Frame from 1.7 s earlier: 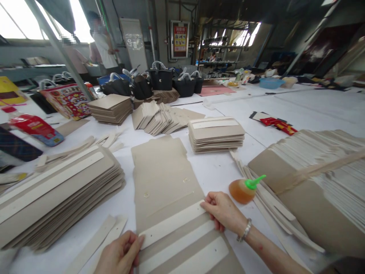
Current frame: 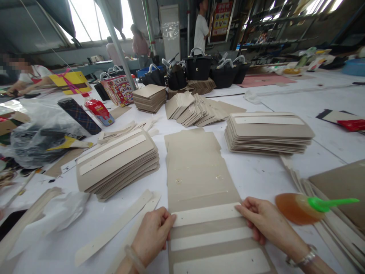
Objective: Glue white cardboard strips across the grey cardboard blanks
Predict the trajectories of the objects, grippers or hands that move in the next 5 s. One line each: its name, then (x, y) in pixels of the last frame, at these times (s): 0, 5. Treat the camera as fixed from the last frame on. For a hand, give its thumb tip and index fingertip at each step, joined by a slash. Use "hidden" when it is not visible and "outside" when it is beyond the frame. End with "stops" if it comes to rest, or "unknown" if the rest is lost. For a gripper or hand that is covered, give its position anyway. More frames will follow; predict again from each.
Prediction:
left hand: (176, 214)/(171, 228) (179, 206)/(173, 215)
right hand: (236, 205)/(247, 218) (237, 192)/(244, 202)

